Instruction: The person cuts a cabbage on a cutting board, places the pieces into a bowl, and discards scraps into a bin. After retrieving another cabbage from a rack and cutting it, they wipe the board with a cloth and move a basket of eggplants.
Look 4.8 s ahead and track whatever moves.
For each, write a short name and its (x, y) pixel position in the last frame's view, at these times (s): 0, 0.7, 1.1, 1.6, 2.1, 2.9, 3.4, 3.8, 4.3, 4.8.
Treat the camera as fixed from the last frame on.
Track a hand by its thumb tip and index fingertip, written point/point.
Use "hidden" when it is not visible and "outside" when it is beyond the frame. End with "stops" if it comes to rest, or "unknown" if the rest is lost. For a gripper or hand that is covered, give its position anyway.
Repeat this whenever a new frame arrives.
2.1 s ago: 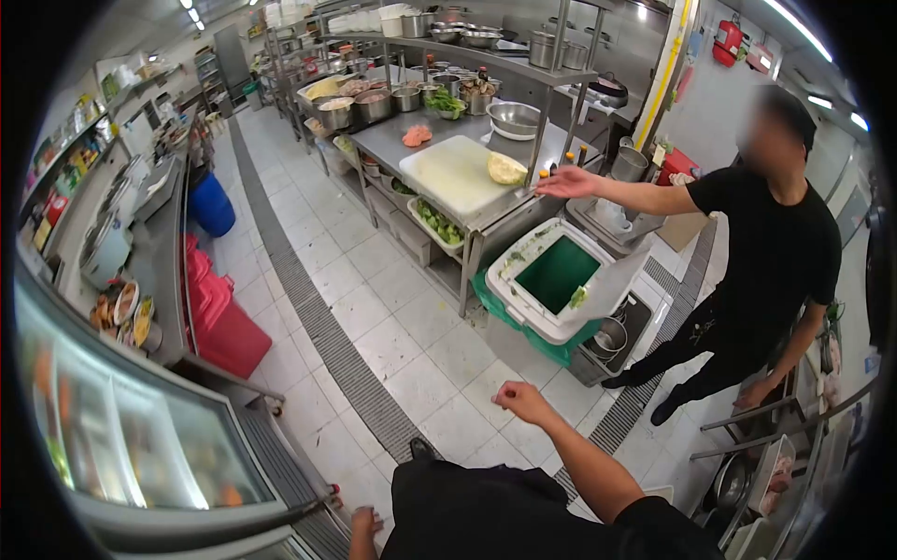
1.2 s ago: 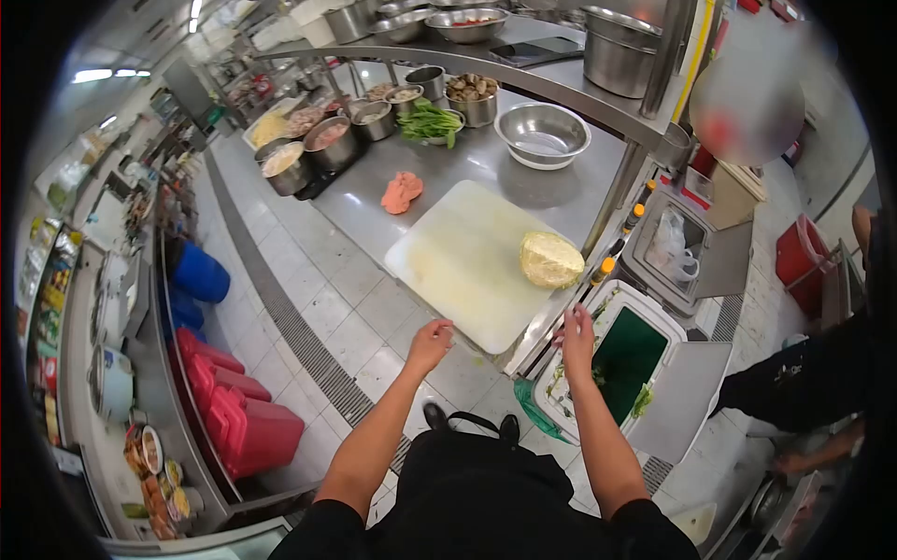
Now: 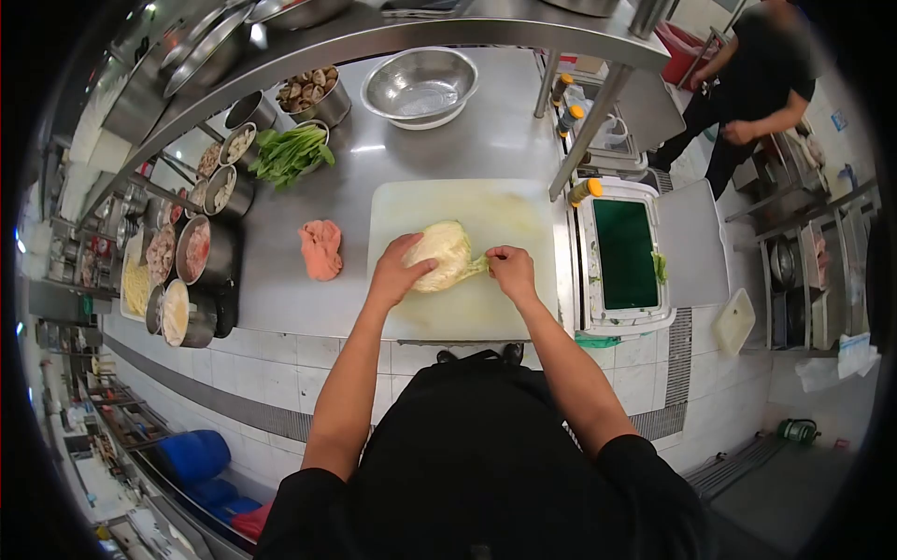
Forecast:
half cabbage: (440, 256) (400, 231) (419, 247) (445, 244) (452, 248) (471, 247) (461, 247) stops
long knife with yellow handle: (583, 192) (583, 192) (583, 192) (579, 198) (593, 240) (545, 287) (543, 283) (547, 268) (478, 318) (612, 316)
small cabbage leaf scrap: (478, 265) (477, 288) hidden hidden hidden hidden hidden hidden hidden hidden
loose outer cabbage leaf: hidden hidden hidden hidden hidden hidden (410, 262) (422, 291) (400, 322) (601, 211)
left hand: (434, 260)/(419, 231) (379, 224)/(404, 219) (397, 243)/(427, 237) (438, 253)/(406, 235) (462, 244)/(439, 233) (458, 263)/(448, 239) (394, 264)/(393, 242) (415, 299)/(415, 283) (392, 321)/(392, 320) (460, 242)/(455, 210)
right hand: (489, 253)/(490, 254) (477, 287)/(474, 290) (600, 239)/(601, 228) (584, 189)/(590, 185) (597, 269)/(604, 251) (561, 319)/(569, 305) (558, 315)/(564, 308) (552, 318)/(560, 308) (503, 354)/(515, 344) (603, 349)/(605, 350)

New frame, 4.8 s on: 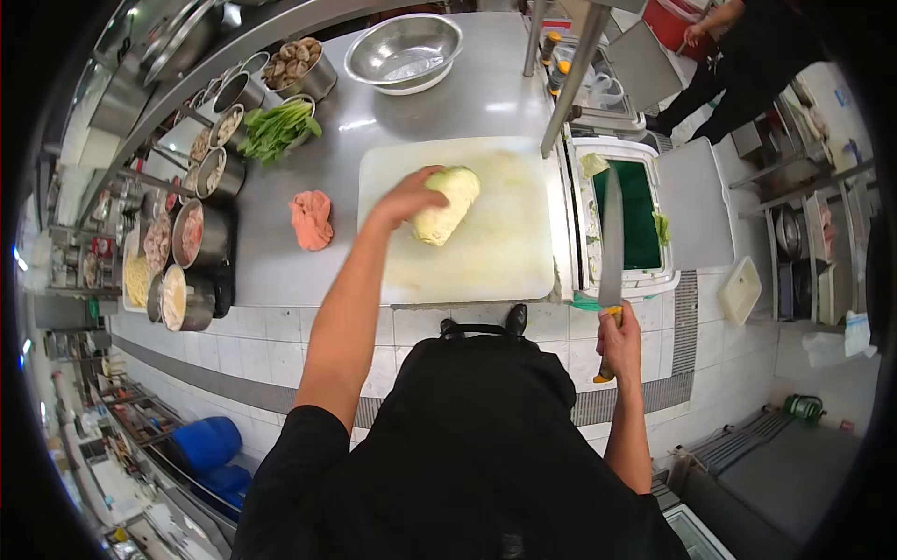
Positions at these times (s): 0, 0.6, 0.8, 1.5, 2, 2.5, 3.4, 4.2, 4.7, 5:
half cabbage: (446, 204) (429, 191) (432, 195) (434, 227) (443, 216) (449, 219) (381, 232) (411, 220) (389, 217) (411, 213)
long knife with yellow handle: (611, 273) (552, 268) (548, 265) (528, 252) stops
left hand: (447, 200)/(442, 168) (417, 179)/(429, 174) (429, 185)/(437, 164) (419, 250)/(405, 215) (439, 235)/(420, 191) (456, 205)/(433, 173) (356, 217)/(357, 198) (410, 217)/(378, 200) (385, 215)/(363, 200) (405, 228)/(377, 190)
right hand: (602, 307)/(604, 309) (567, 305)/(577, 304) (562, 301)/(573, 300) (547, 288)/(554, 276) (541, 280)/(550, 270) (539, 280)/(550, 275) (551, 278)/(557, 272) stops

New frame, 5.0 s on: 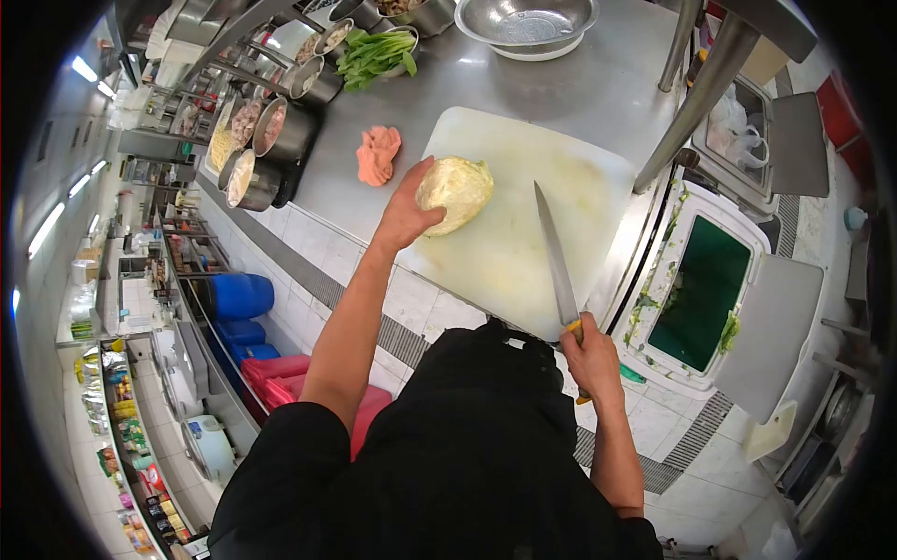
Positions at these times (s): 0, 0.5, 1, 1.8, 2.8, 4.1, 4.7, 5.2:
half cabbage: (455, 195) (475, 190) (490, 209) (505, 210) (494, 209) (471, 206) (464, 205) (463, 201)
long knife with yellow handle: (561, 284) (570, 277) (565, 290) (539, 306) (550, 247) (547, 281) (499, 275) (490, 246)
left hand: (441, 208)/(431, 157) (466, 192)/(457, 157) (462, 254)/(470, 221) (497, 217)/(507, 199) (488, 219)/(501, 178) (463, 219)/(459, 181) (456, 217)/(464, 191) (455, 216)/(464, 190)
right hand: (566, 328)/(578, 319) (570, 320)/(586, 311) (555, 329)/(575, 325) (536, 365)/(552, 367) (543, 291)/(555, 291) (548, 334)/(563, 333) (509, 331)/(529, 331) (500, 281)/(516, 283)

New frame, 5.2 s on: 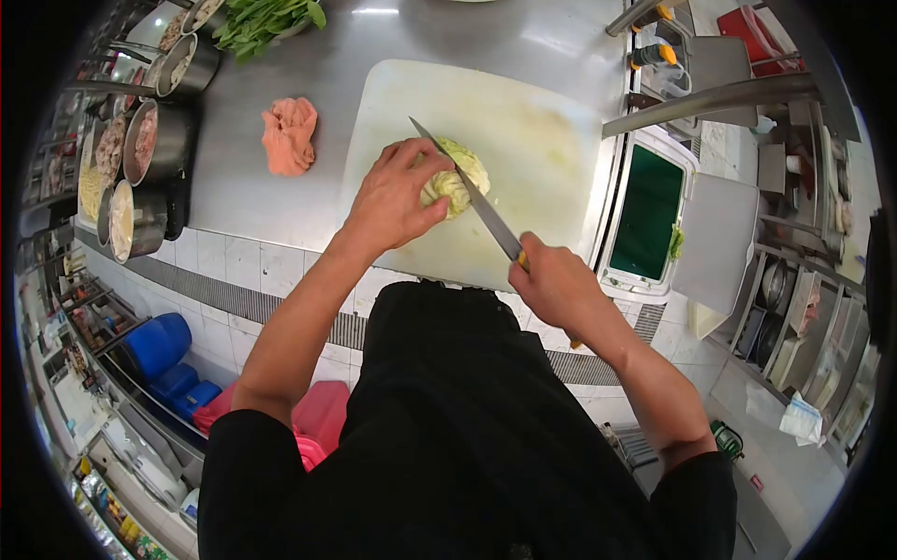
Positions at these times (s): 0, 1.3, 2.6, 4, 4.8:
half cabbage: (453, 178) (413, 206) (397, 222) stops
long knife with yellow handle: (493, 224) (493, 263) (510, 219) (567, 259) (596, 255)
cabbage wedge: hidden (484, 156) (484, 156) (528, 179) (534, 185)
left hand: (440, 196)/(447, 162) (417, 248)/(400, 191) (419, 193)/(431, 156) (539, 164)/(527, 130) (506, 176)/(546, 154)
right hand: (519, 263)/(533, 259) (511, 316)/(527, 312) (508, 285)/(524, 276) (567, 315)/(575, 317) (591, 310)/(599, 309)

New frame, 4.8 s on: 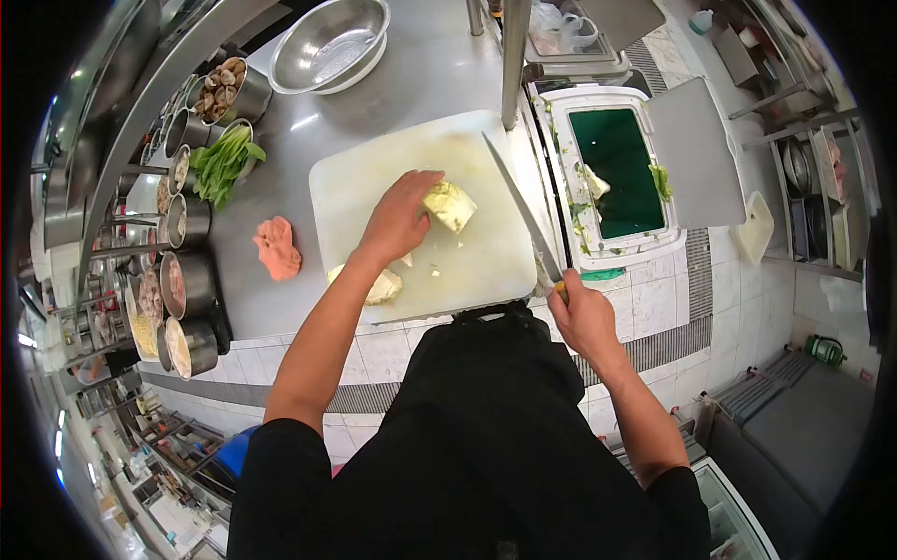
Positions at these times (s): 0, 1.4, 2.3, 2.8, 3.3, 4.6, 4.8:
half cabbage: (373, 284) (373, 284) (373, 284) (373, 284) (373, 284) (373, 254) (373, 254)
long knife with yellow handle: (535, 235) (454, 203) (444, 255) (439, 277) (595, 268) (429, 311) (420, 310)
triangular cabbage core piece: (406, 259) (406, 259) (406, 259) (406, 259) (524, 200) hidden hidden
left hand: (421, 210)/(441, 175) (422, 205)/(423, 186) (416, 224)/(412, 211) (346, 276)/(339, 258) (469, 262)/(466, 219) (368, 274)/(363, 247) (370, 272)/(365, 248)
right hand: (554, 288)/(566, 284) (486, 239)/(499, 233) (473, 292)/(484, 287) (475, 329)/(491, 320) (588, 327)/(594, 329) (473, 355)/(490, 346) (464, 354)/(481, 345)

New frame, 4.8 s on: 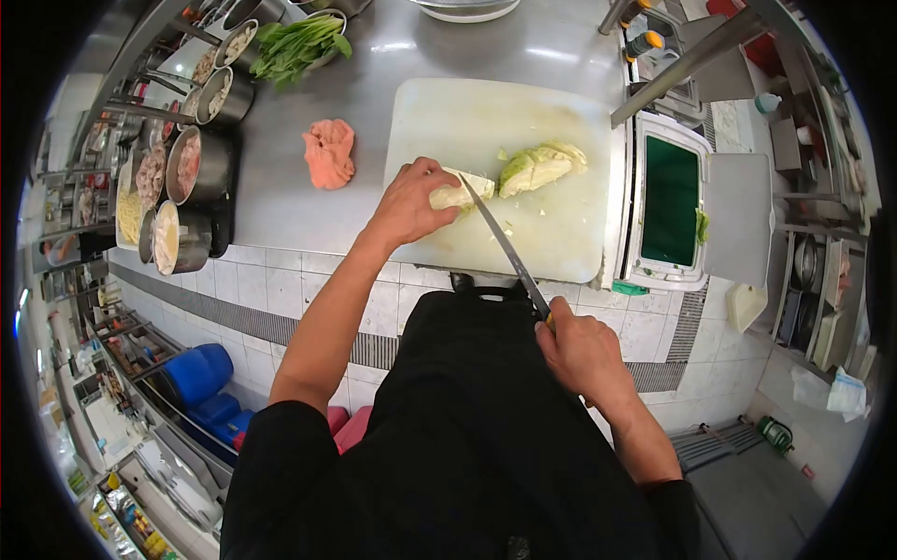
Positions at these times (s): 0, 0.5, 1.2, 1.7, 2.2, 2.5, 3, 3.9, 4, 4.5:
half cabbage: (458, 190) (458, 191) (438, 192) stops
long knife with yellow handle: (516, 263) (475, 218) (487, 268) (488, 219) (632, 279) (643, 252) (648, 197) (660, 171) stops
empty steel bowl: (465, 7) (465, 7) (465, 7) (465, 7) (465, 7) outside (498, 18) (475, 22) stops
cabbage wedge: (541, 167) (541, 167) (541, 167) (541, 167) (541, 167) (541, 167) (541, 167) (581, 145) (585, 145) (509, 10)
cabbage chunk: hidden hidden hidden hidden hidden hidden hidden (497, 145) (492, 135) (478, 14)
left hand: (452, 208)/(452, 182) (452, 209)/(455, 182) (433, 218)/(423, 195) (429, 225)/(414, 193) (497, 21)/outside (482, 16)/(466, 16) (510, 76)/(488, 52) (495, 122)/(488, 115) (483, 107)/(482, 100) (469, 1)/outside
right hand: (544, 321)/(561, 317) (500, 256)/(510, 252) (520, 324)/(535, 319) (512, 272)/(524, 262) (627, 320)/(634, 325) (638, 282)/(646, 285) (634, 209)/(641, 207) (576, 148)/(572, 124) (585, 140)/(579, 123) outside

